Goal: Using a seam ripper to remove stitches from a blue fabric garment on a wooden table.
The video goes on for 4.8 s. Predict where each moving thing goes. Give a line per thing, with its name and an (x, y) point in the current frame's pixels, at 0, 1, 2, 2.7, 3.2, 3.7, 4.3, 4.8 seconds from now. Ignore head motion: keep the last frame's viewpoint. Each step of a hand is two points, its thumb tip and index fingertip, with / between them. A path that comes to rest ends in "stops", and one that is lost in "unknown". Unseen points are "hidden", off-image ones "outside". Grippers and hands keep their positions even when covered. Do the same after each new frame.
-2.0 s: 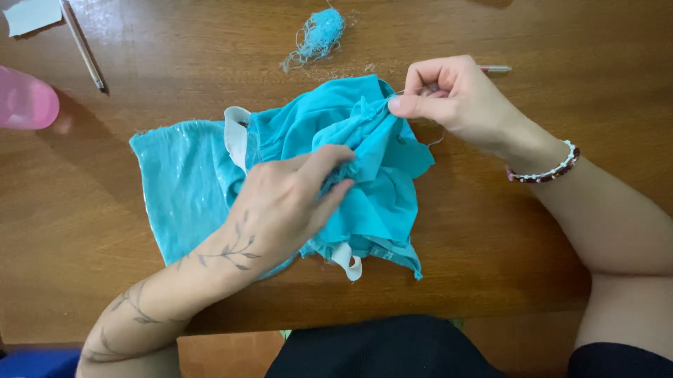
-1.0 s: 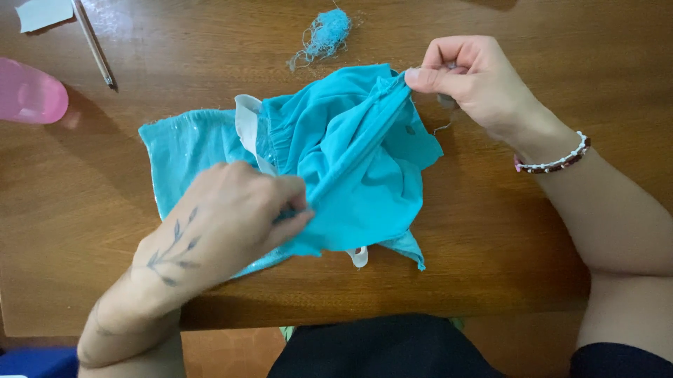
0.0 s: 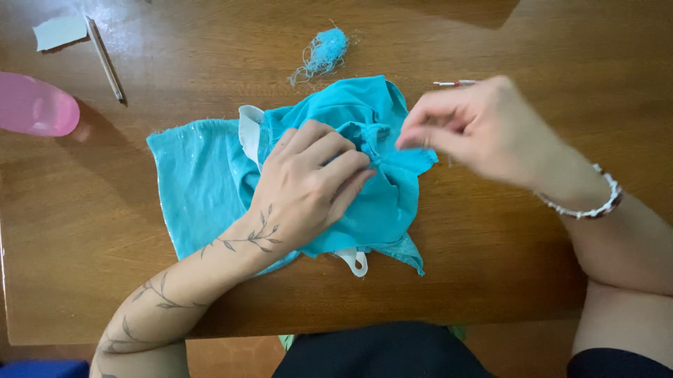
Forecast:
turquoise fabric garment: (294, 176) (304, 179) (342, 173) (318, 190) (325, 191) (328, 185) (336, 159) (320, 155)
thin strand of thread: (426, 145) (420, 69) hidden (441, 147) hidden hidden hidden hidden
left hand: (375, 170)/(363, 165) (351, 180)/(329, 171) (379, 209)/(372, 199) (324, 222)/(327, 214) (333, 220)/(345, 214) (313, 202)/(310, 206) (262, 215)/(259, 214) (406, 217)/(410, 181)
right hand: (400, 142)/(403, 150) (437, 36)/(433, 54) (396, 161)/(400, 158) (463, 142)/(458, 162) (477, 104)/(467, 135) (510, 76)/(492, 104) (546, 54)/(531, 79) (487, 143)/(462, 160)

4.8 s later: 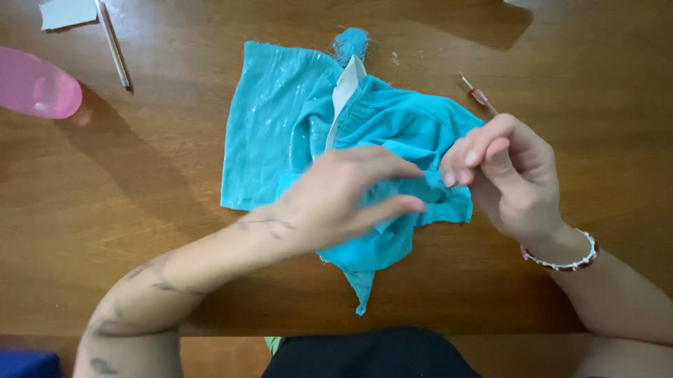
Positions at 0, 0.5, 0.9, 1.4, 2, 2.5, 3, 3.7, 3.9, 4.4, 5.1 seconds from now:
turquoise fabric garment: (342, 152) (351, 157) (339, 159) (332, 160) (325, 153) (311, 166) (305, 199) (310, 188) (308, 192) (312, 197) (308, 188)
clump of blue thread: (351, 43) (351, 43) (351, 43) (351, 43) (351, 43) (351, 43) (351, 43) (373, 14) outside outside outside
thin strand of thread: hidden (461, 172) (452, 164) (490, 150) (471, 176) (456, 179) (415, 138) hidden hidden hidden hidden
left hand: (421, 212)/(423, 181) (421, 189)/(408, 189) (404, 178)/(388, 184) (371, 174)/(361, 173) (360, 165)/(350, 168) (357, 194)/(355, 167) (365, 220)/(360, 188) (380, 220)/(370, 185) (382, 221)/(371, 184) (386, 220)/(379, 184) (395, 235)/(382, 192)
right hand: (498, 147)/(472, 163) (509, 129)/(493, 153) (513, 114)/(499, 140) (540, 86)/(530, 112) (497, 124)/(480, 130) (448, 204)/(448, 158) (414, 131)/(407, 135) (361, 115)/(336, 55) (384, 52)/outside (409, 28)/outside (455, 6)/(421, 64)

